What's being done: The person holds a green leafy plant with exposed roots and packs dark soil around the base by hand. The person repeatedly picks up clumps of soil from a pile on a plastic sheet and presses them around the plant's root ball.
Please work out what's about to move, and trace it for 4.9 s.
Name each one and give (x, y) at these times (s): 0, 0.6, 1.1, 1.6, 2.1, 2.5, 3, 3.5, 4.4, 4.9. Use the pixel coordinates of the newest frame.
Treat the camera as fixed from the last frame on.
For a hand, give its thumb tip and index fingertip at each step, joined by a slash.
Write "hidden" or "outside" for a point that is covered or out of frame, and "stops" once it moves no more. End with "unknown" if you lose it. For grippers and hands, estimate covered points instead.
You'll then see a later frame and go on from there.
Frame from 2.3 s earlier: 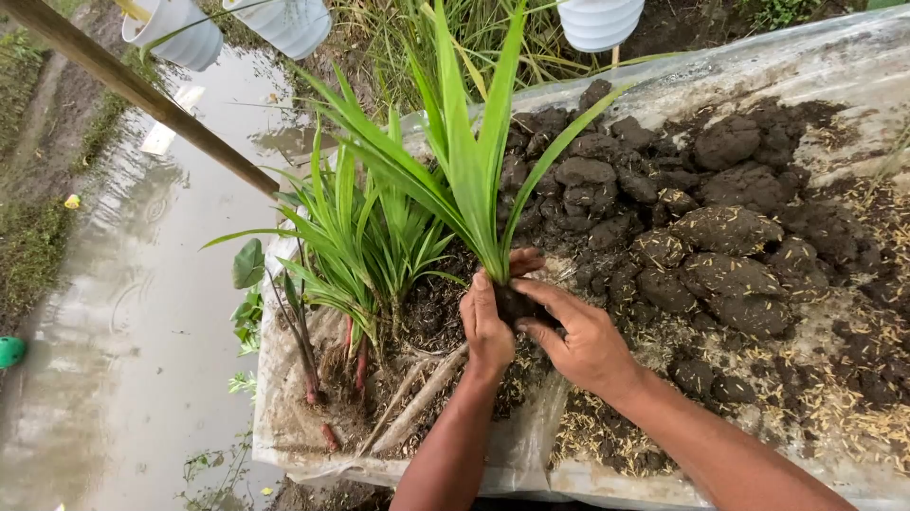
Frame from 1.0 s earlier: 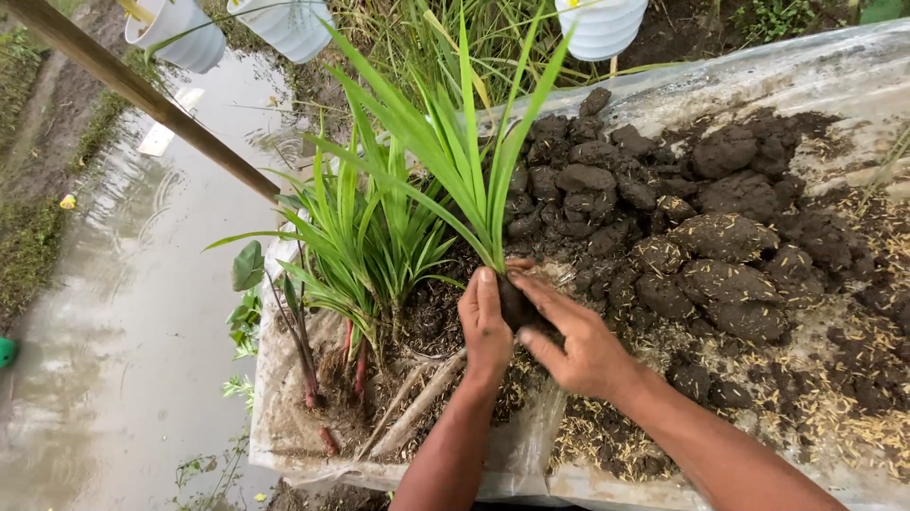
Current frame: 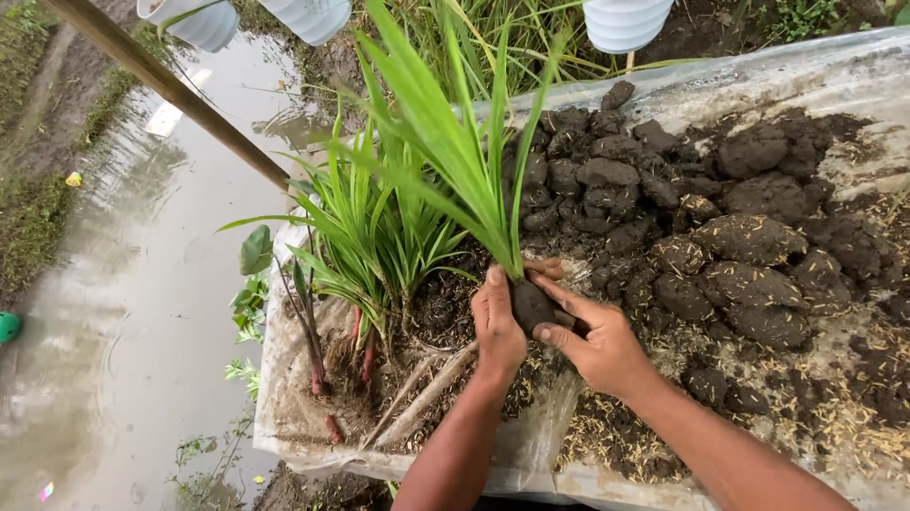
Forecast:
long-leaved plant with soil ball: (491, 210) (482, 207) (486, 203) (530, 209) (488, 211) (506, 221) (510, 221) (497, 227) (496, 210) (499, 213)
left hand: (494, 265)/(547, 268) (485, 263)/(524, 244) (493, 260)/(533, 265) (500, 253)/(547, 263) (484, 263)/(541, 278) (492, 276)/(540, 295) (498, 281)/(548, 299) (488, 278)/(535, 267) (486, 268)/(538, 283) (489, 275)/(541, 283)
right hand: (539, 337)/(538, 287) (550, 326)/(547, 293) (546, 319)/(538, 291) (540, 329)/(534, 308) (537, 349)/(532, 314) (541, 339)/(533, 309) (533, 310)/(528, 276) (542, 320)/(535, 282) (536, 348)/(536, 290) (542, 342)/(541, 295)

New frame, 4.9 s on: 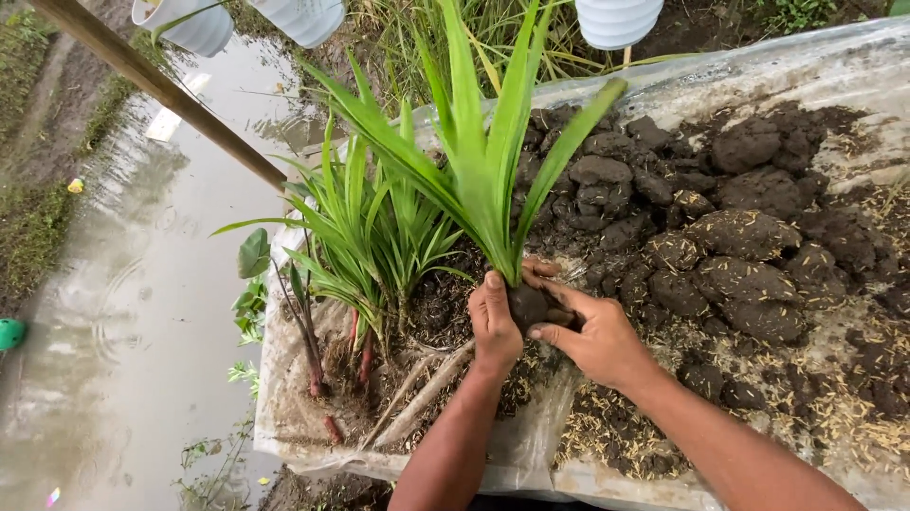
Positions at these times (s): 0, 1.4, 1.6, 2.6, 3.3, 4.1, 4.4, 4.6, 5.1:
long-leaved plant with soil ball: (495, 213) (543, 207) (510, 215) (478, 214) (479, 210) (482, 205) (464, 204) stops
left hand: (485, 275)/(537, 283) (479, 272)/(533, 254) (510, 261)/(563, 263) (491, 259)/(536, 269) (491, 250)/(536, 272) (467, 259)/(527, 258) (468, 257)/(510, 268) (469, 255)/(511, 273) (484, 264)/(520, 277)
right hand: (539, 341)/(537, 294) (553, 285)/(533, 274) (549, 292)/(533, 282) (533, 330)/(535, 284) (528, 336)/(529, 280) (529, 321)/(534, 286) (530, 328)/(525, 281) (522, 327)/(539, 264) (523, 344)/(523, 272)

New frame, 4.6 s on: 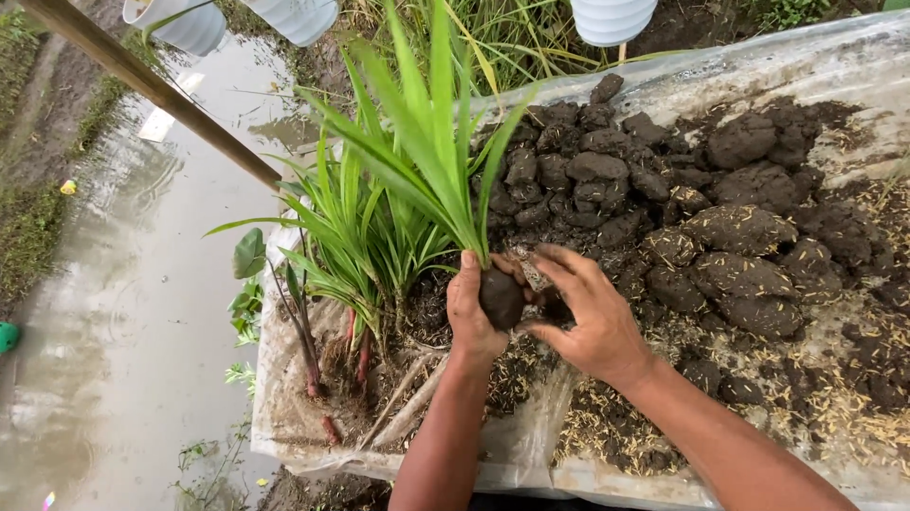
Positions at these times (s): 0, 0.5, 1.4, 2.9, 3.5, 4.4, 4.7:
long-leaved plant with soil ball: (458, 202) (463, 202) (479, 203) hidden hidden hidden hidden
taro seedling with dark stems: (293, 304) (293, 304) (293, 304) (293, 304) (293, 304) (291, 311) (266, 316)
left hand: (463, 253)/(506, 269) (479, 261)/(515, 273) (479, 260)/(521, 276) (514, 261)/(516, 245) (498, 252)/(485, 236) (323, 345)/(301, 351) (288, 352)/(284, 357)
right hand: (518, 324)/(534, 260) (519, 341)/(518, 269) (522, 336)/(529, 278) unknown

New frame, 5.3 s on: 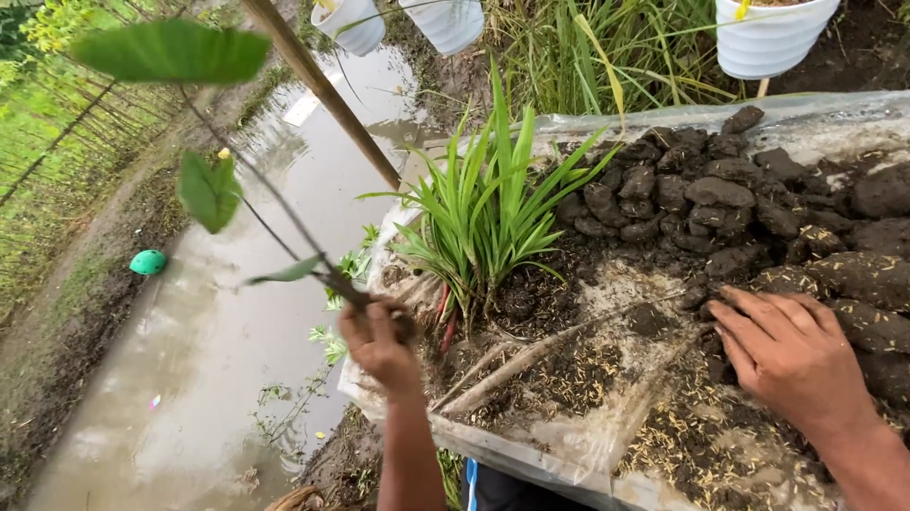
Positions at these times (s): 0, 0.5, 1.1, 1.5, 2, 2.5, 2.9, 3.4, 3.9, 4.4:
taro seedling with dark stems: (277, 213) (486, 173) (421, 185) (436, 203) (443, 212) (454, 226) stops
left hand: (372, 307)/(365, 297) (515, 268)/(512, 253) (458, 251)/(448, 232) (460, 255)/(452, 247) (450, 269)/(438, 253) (460, 275)/(426, 245) (508, 284)/(489, 277) (485, 272)/(478, 268) (503, 281)/(494, 275) (499, 279)/(492, 272)

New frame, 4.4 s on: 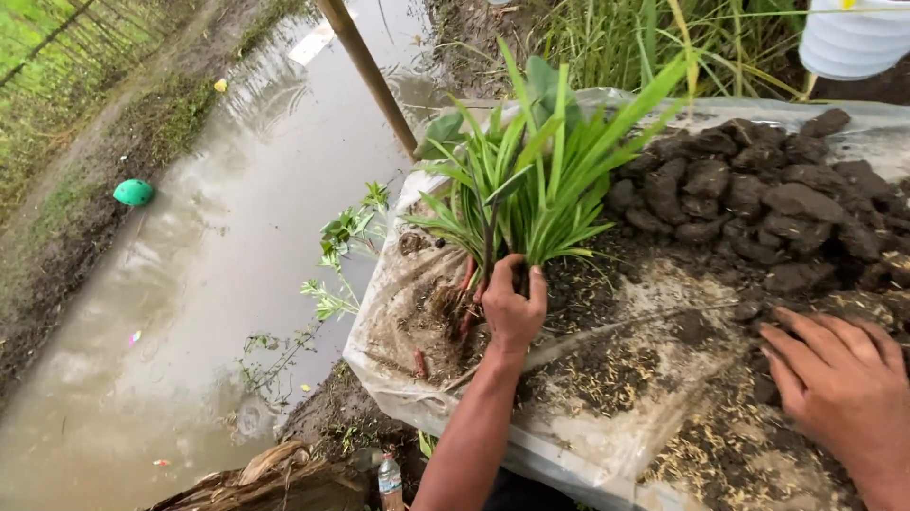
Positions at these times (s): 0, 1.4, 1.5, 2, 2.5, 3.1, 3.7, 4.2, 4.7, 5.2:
long-leaved plant with bare roots: (552, 199) (501, 193) (496, 198) (503, 226) (550, 239) (544, 227) (549, 225) (567, 223) (543, 226) (538, 223)
dark soil clump: hidden hidden hidden hidden hidden outside outside outside outside (756, 322)
left hand: (533, 268)/(525, 259) (543, 237)/(527, 217) (562, 237)/(551, 245) (575, 262)/(583, 267) (600, 281)/(591, 288) (575, 260)/(578, 288) (572, 257)/(567, 284) (573, 258)/(574, 282) (570, 257)/(570, 278) (565, 251)/(566, 274)
right hand: (774, 353)/(768, 332) (646, 368)/(639, 332) (613, 348)/(605, 314) (604, 350)/(611, 309) (605, 346)/(598, 326) outside outside outside outside (766, 314)/(725, 294)

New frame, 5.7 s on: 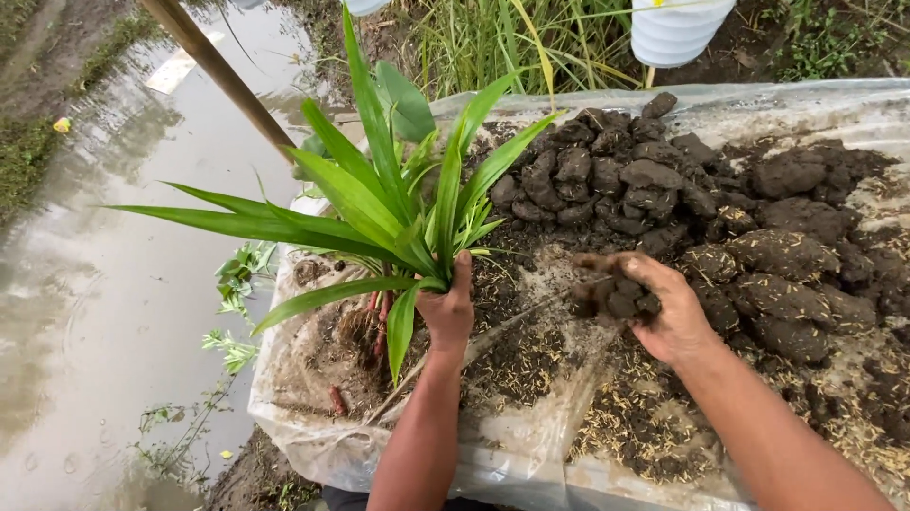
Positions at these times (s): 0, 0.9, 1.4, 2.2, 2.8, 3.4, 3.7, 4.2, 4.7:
dark soil clump: (620, 297) (638, 317) (637, 295) (629, 312) (633, 322) (608, 304) (625, 304) (647, 321) (611, 310)
right hand: (628, 261)/(602, 262) (628, 261)/(620, 313) (626, 280)/(617, 264) (589, 318)/(589, 298) (612, 276)/(609, 319) (608, 281)/(586, 269) (619, 285)/(597, 277) (625, 268)/(632, 318) (605, 291)/(593, 280)

